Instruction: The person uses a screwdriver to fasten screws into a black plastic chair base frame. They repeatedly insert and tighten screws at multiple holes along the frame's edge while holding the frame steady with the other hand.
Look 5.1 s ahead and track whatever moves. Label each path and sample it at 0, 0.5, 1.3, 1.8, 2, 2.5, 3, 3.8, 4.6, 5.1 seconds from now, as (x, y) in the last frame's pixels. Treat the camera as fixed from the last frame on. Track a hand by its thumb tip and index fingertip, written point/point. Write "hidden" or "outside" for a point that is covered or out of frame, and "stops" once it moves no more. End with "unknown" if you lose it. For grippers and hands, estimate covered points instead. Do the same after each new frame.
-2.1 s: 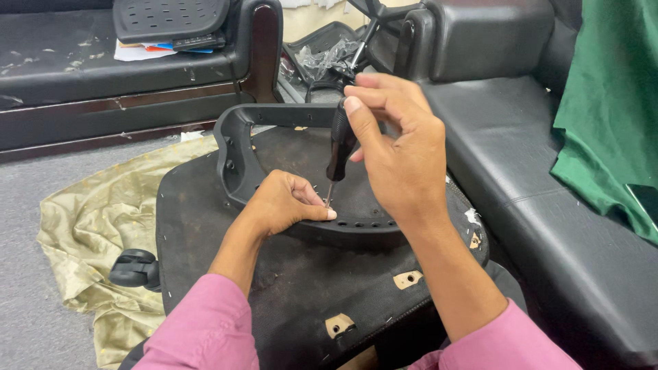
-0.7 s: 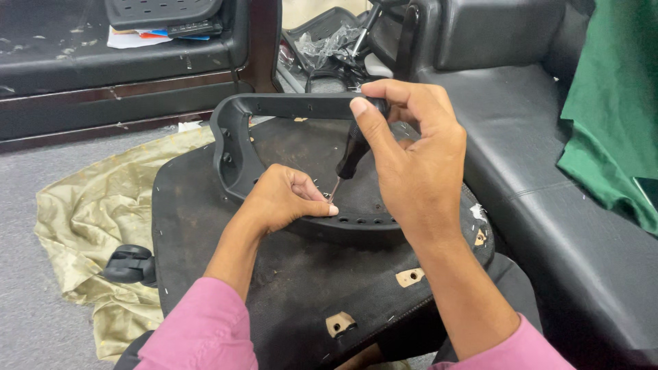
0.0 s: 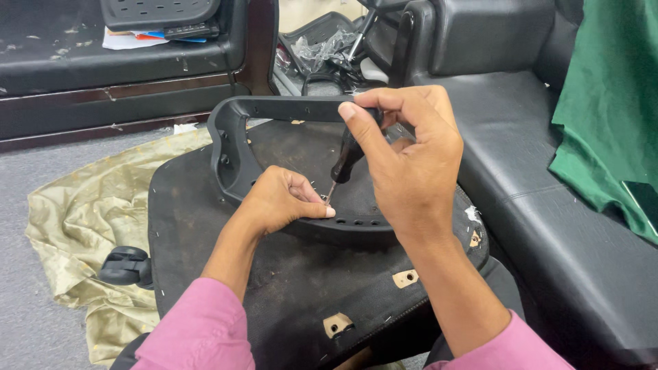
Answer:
right hand: (348, 109)/(358, 97) (356, 112)/(351, 86) (353, 110)/(350, 87) (366, 112)/(369, 89) (352, 117)/(369, 93) (361, 105)/(367, 79) (345, 99)/(363, 70) (352, 91)/(365, 89) (357, 102)/(363, 86) (358, 107)/(377, 87)

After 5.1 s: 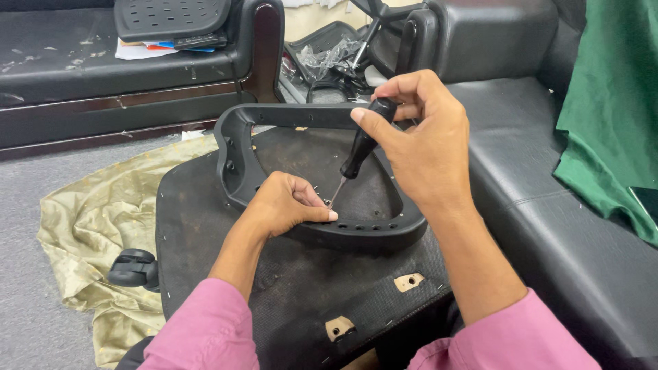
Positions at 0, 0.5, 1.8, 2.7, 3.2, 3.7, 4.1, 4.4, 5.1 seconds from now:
right hand: (360, 111)/(379, 92) (353, 114)/(363, 74) (353, 117)/(362, 93) (384, 107)/(380, 89) (375, 113)/(369, 82) (366, 114)/(389, 92) (365, 117)/(377, 86) (357, 116)/(370, 83) (373, 107)/(365, 76)

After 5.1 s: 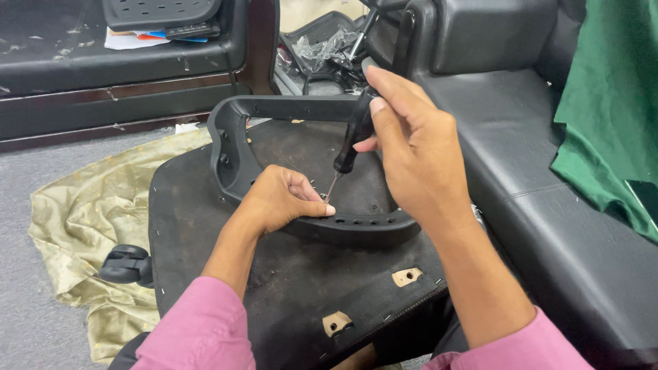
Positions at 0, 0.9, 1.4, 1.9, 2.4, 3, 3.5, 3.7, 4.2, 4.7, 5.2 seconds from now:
black-handled screwdriver: (352, 144) (348, 151) (352, 149) (359, 149) (356, 146) (362, 150) (353, 146) (350, 143) (361, 150) stops
right hand: (372, 98)/(364, 67) (344, 117)/(350, 80) (353, 113)/(362, 85) (367, 109)/(381, 93) (375, 105)/(364, 89) (376, 106)/(385, 97) (377, 107)/(372, 90) (372, 107)/(364, 75) (369, 102)/(385, 94) (385, 102)/(387, 90) (377, 107)/(367, 90)

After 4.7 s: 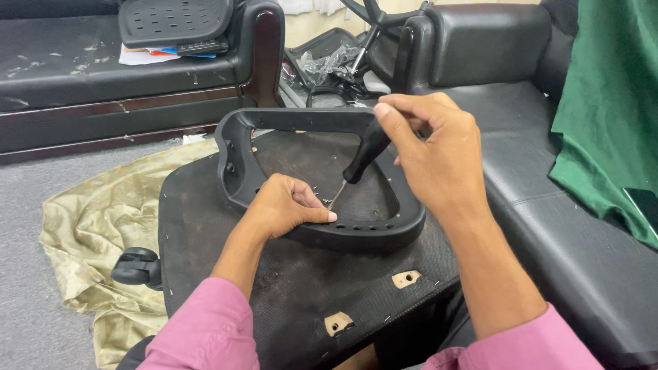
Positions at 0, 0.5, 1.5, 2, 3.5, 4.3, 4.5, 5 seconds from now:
right hand: (384, 112)/(386, 100) (376, 117)/(367, 100) (376, 117)/(378, 102) (381, 126)/(373, 107) (373, 112)/(385, 106) (374, 122)/(393, 110) (376, 127)/(377, 102) (366, 121)/(389, 101)

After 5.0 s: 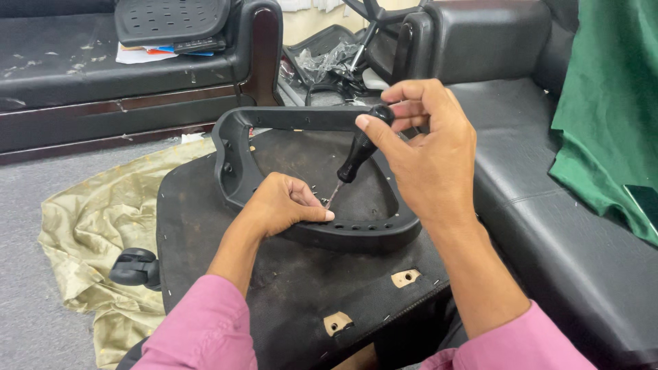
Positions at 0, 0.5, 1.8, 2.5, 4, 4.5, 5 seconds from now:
black-handled screwdriver: (358, 155) (357, 151) (353, 154) (356, 153) (372, 158) (355, 153) (357, 152)
right hand: (363, 118)/(387, 97) (370, 112)/(379, 96) (366, 126)/(366, 99) (379, 116)/(375, 100) (390, 117)/(397, 111) (376, 119)/(371, 91) (375, 120)/(382, 100)

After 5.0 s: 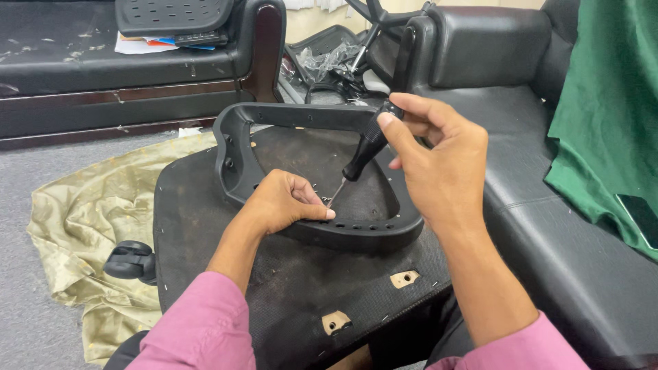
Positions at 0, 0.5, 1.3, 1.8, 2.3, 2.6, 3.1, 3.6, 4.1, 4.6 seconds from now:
right hand: (385, 121)/(393, 102) (384, 109)/(390, 104) (366, 108)/(386, 100) (382, 107)/(384, 106) (377, 114)/(371, 97) (384, 112)/(381, 100) (382, 118)/(377, 104) (381, 114)/(390, 97) (380, 120)/(398, 108) (389, 111)/(387, 97)

